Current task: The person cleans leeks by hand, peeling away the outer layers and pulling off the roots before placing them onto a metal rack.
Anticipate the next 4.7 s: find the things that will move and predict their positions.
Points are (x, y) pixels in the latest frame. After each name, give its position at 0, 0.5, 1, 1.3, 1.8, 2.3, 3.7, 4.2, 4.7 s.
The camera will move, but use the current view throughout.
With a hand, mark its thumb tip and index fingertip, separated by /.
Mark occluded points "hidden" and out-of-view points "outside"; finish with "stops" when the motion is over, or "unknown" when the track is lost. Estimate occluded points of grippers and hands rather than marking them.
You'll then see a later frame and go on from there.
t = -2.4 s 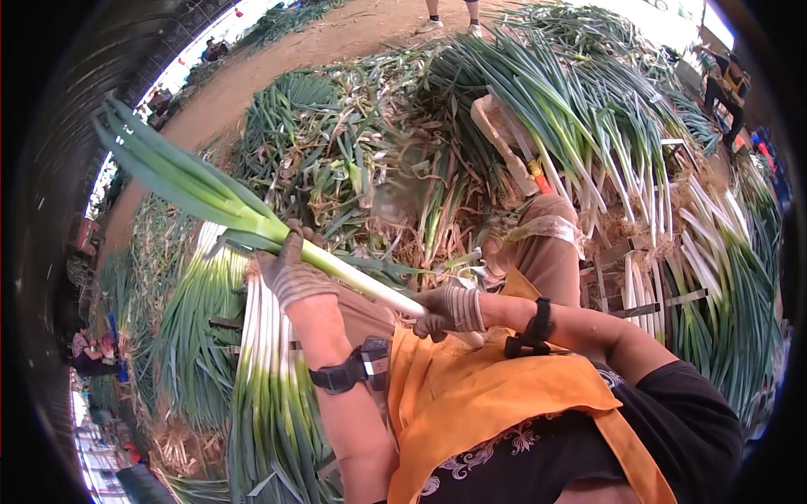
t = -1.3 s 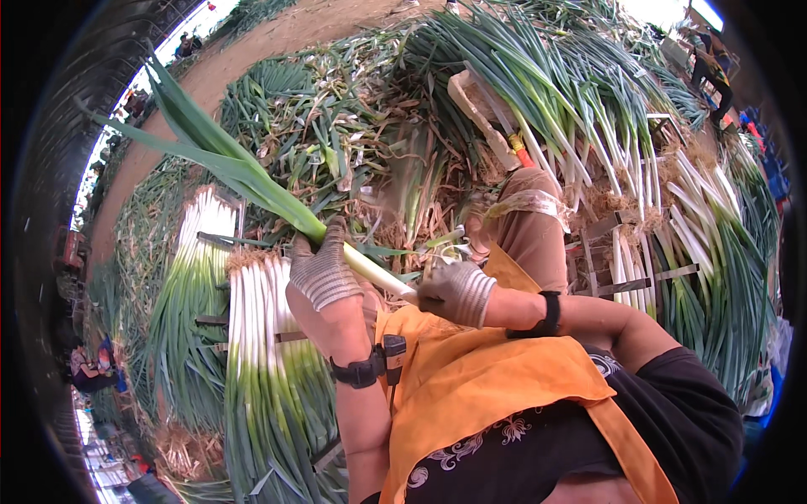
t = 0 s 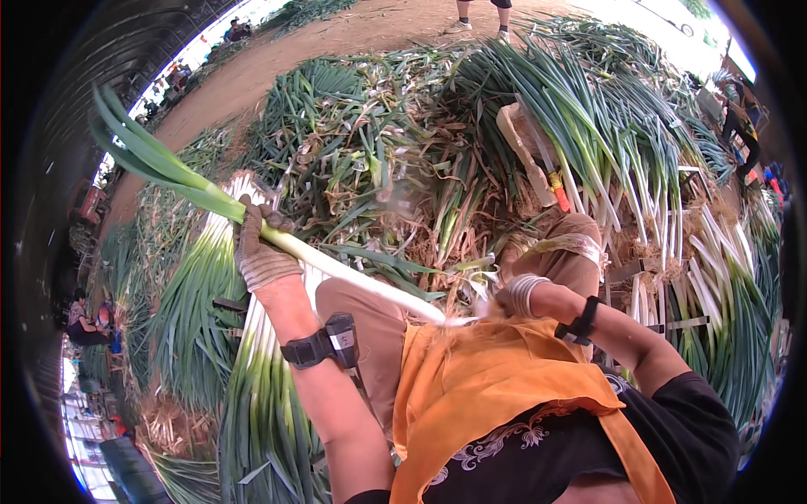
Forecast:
leek with long white stalk and green leaves: (267, 232) (261, 242) (212, 303) (275, 327) (324, 329) (202, 300) (298, 347) stops
left hand: (241, 208)/(246, 199) (272, 230)/(268, 226) (207, 292)/(198, 281) (280, 321)/(271, 301) (344, 331)/(323, 309) (191, 342)/(182, 329) (307, 379)/(297, 365) stops
right hand: (507, 314)/(506, 308) (423, 328)/(419, 319) (507, 224)/(504, 218) (388, 251)/(376, 254) (418, 261)/(405, 260) (330, 236)/(323, 235) (298, 290)/(300, 297) (300, 292)/(307, 298) (308, 223)/(311, 225)

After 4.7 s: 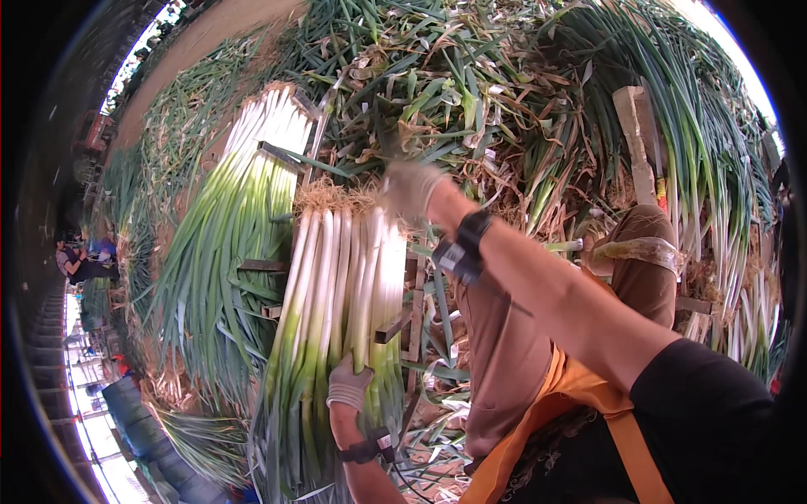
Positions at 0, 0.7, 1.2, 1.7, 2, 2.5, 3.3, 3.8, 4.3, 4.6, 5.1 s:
left hand: (370, 370)/(357, 357) (373, 372)/(355, 352) (378, 374)/(354, 354) (375, 476)/(332, 472) (362, 476)/(331, 468) (367, 412)/(349, 403) (354, 345)/(340, 332) (361, 354)/(343, 335) (360, 354)/(342, 336) (349, 350)/(334, 336) (425, 202)/(421, 189)
right hand: (390, 169)/(394, 173) (387, 277)/(377, 274) (392, 282)/(381, 277) (383, 277)/(369, 269) (383, 278)/(371, 274) (383, 284)/(372, 275) (384, 283)/(374, 279) (393, 276)/(380, 278) (498, 253)/(497, 253) (547, 319)/(548, 314) (516, 245)/(514, 243)

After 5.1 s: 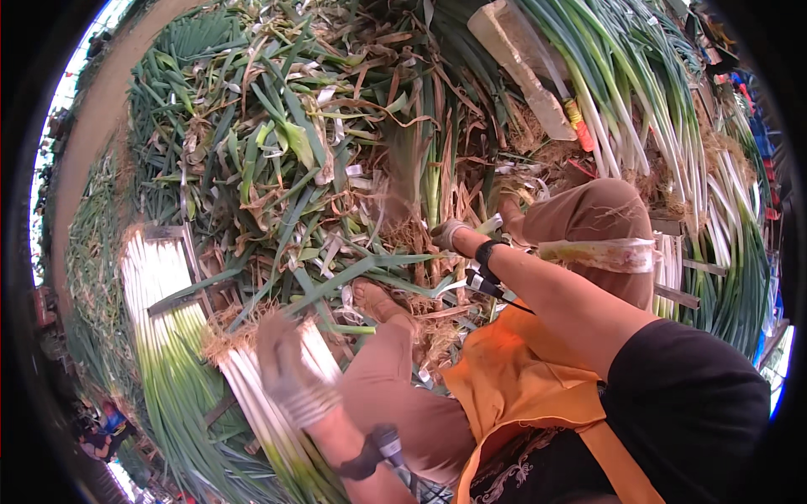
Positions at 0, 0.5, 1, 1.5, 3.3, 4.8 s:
leek with brown outer skin and green leaves: (432, 174) (435, 180) (442, 208) (482, 200) (292, 474) outside
left hand: (284, 343)/(275, 325) (336, 269)/(335, 258) (428, 245)/(419, 245) (436, 288)/(415, 280) outside/(402, 488) outside
right hand: (433, 248)/(430, 244) (414, 262)/(419, 259) (455, 319)/(453, 312) (492, 339)/(488, 337) unknown

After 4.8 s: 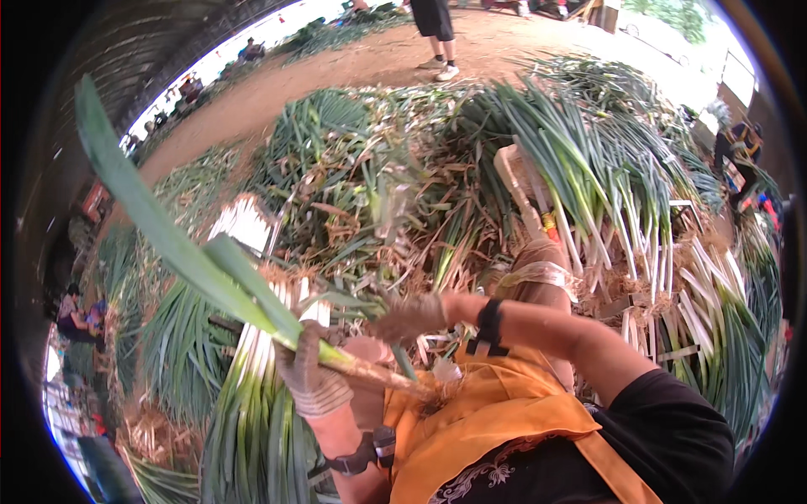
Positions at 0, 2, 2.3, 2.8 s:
leek with brown outer skin and green leaves: (262, 315) (414, 228) (369, 227) (335, 197)
left hand: (312, 329)/(297, 308) (381, 307)/(365, 325) (389, 279)/(380, 251) (367, 245)/(350, 231)
right hand: (402, 347)/(377, 337) (424, 335)/(425, 329) (405, 339)/(416, 327) (407, 353)/(412, 347)

